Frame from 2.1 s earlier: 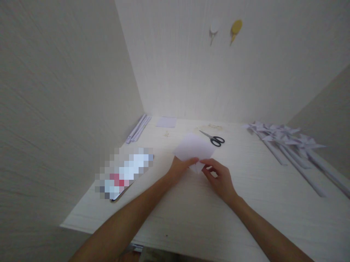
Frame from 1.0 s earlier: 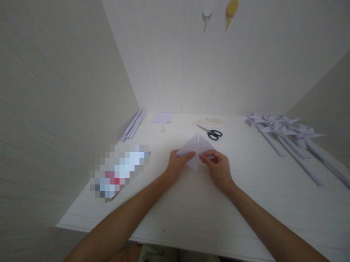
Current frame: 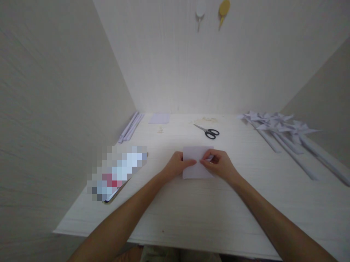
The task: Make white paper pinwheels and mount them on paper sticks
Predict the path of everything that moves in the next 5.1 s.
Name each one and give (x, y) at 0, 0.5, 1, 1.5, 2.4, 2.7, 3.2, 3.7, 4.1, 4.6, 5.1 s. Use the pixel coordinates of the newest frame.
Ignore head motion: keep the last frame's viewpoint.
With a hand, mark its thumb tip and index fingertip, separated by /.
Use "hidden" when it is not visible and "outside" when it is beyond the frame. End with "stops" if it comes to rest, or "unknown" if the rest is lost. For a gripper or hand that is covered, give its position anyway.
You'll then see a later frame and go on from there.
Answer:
white paper square pinwheel: (197, 162) (197, 162) (198, 162) (197, 163) (184, 148) (187, 149) (190, 149) (191, 149) stops
left hand: (197, 162)/(196, 163) (196, 162)/(196, 163) (196, 163)/(196, 162) (196, 163)/(196, 162) (182, 146)/(181, 144) (186, 149)/(185, 146) (191, 152)/(191, 152) (193, 154)/(192, 155) stops
right hand: (200, 161)/(204, 163) (199, 161)/(204, 162) (199, 160)/(203, 162) (199, 161)/(203, 163) (198, 163)/(200, 154) (192, 167)/(189, 163) (197, 154)/(197, 158) (195, 155)/(196, 160) (196, 155)/(197, 160) (197, 154)/(201, 162) (197, 154)/(202, 162)

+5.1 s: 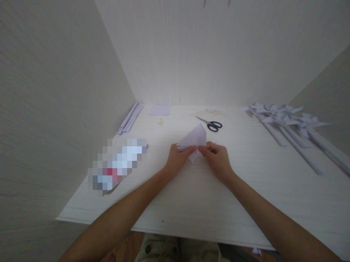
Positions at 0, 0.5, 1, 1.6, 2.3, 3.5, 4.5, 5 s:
white paper square pinwheel: (195, 141) (196, 140) (195, 140) (193, 138) (197, 144) (197, 156) (191, 143) (193, 142)
left hand: (196, 147)/(195, 148) (196, 147)/(195, 150) (196, 146)/(195, 154) (193, 144)/(193, 149) (198, 146)/(195, 143) (196, 156)/(188, 137) (190, 144)/(178, 134) (194, 145)/(181, 135)
right hand: (199, 147)/(204, 155) (199, 147)/(204, 155) (198, 146)/(202, 154) (202, 145)/(207, 152) (200, 146)/(209, 141) (202, 155)/(205, 140) (197, 149)/(196, 151) (196, 147)/(196, 149)

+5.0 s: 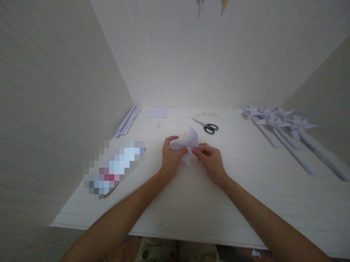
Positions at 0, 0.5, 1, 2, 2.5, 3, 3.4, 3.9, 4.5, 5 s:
white paper square pinwheel: (189, 145) (190, 146) (191, 146) (192, 145) (193, 148) (192, 159) (193, 161) (182, 144) (186, 146) (191, 146)
left hand: (190, 147)/(178, 137) (190, 148)/(179, 139) (191, 149)/(181, 140) (192, 151)/(185, 137) (192, 152)/(187, 140) (194, 159)/(190, 145) (193, 163)/(189, 145) (179, 142)/(170, 135) (185, 145)/(174, 136) (190, 148)/(180, 138)
right hand: (193, 150)/(193, 151) (193, 150)/(196, 154) (193, 149)/(197, 154) (195, 149)/(198, 152) (195, 150)/(205, 146) (194, 160)/(199, 145) (196, 164)/(197, 141) (201, 150)/(205, 148) (190, 156)/(190, 155) (193, 150)/(194, 154)

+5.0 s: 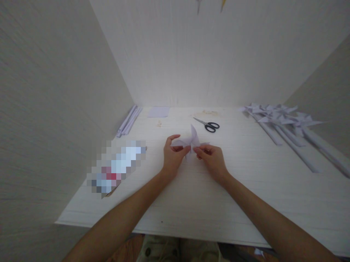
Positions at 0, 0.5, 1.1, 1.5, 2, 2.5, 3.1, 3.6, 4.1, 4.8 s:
white paper square pinwheel: (192, 144) (193, 144) (193, 144) (193, 144) (193, 144) (194, 145) (193, 146) (195, 149) (190, 154) (188, 159)
left hand: (191, 147)/(181, 137) (192, 148)/(182, 137) (192, 148)/(183, 137) (192, 147)/(183, 138) (193, 148)/(183, 138) (193, 148)/(184, 137) (193, 151)/(180, 136) (192, 151)/(185, 137) (185, 155)/(189, 139) (181, 157)/(187, 143)
right hand: (195, 148)/(195, 152) (194, 148)/(198, 155) (195, 147)/(197, 154) (195, 147)/(196, 153) (194, 147)/(196, 153) (197, 147)/(204, 142) (195, 149)/(206, 138) (213, 139)/(213, 137) (173, 126)/(174, 127) (162, 124)/(162, 125)

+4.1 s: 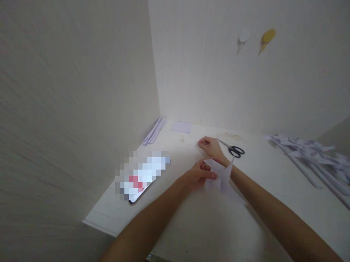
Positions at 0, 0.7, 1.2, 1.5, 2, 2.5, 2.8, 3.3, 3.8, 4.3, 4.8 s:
white paper square pinwheel: (223, 178) (222, 183) (215, 160) (217, 164) (221, 166) (222, 169) stops
small wooden toothpick pin: hidden (184, 140) (235, 153) (232, 170) (225, 173) stops
left hand: (219, 179)/(220, 162) (216, 180)/(219, 166) (214, 163)/(209, 155) (218, 167)/(209, 158) (220, 171)/(213, 161) (220, 172)/(215, 164) (219, 173)/(214, 163) stops
right hand: (200, 144)/(199, 145) (186, 139)/(186, 140) (241, 150)/(240, 149) (238, 175)/(235, 174) (229, 179)/(225, 181) (228, 179)/(226, 184) (228, 179)/(226, 182) (229, 178)/(228, 180) stops

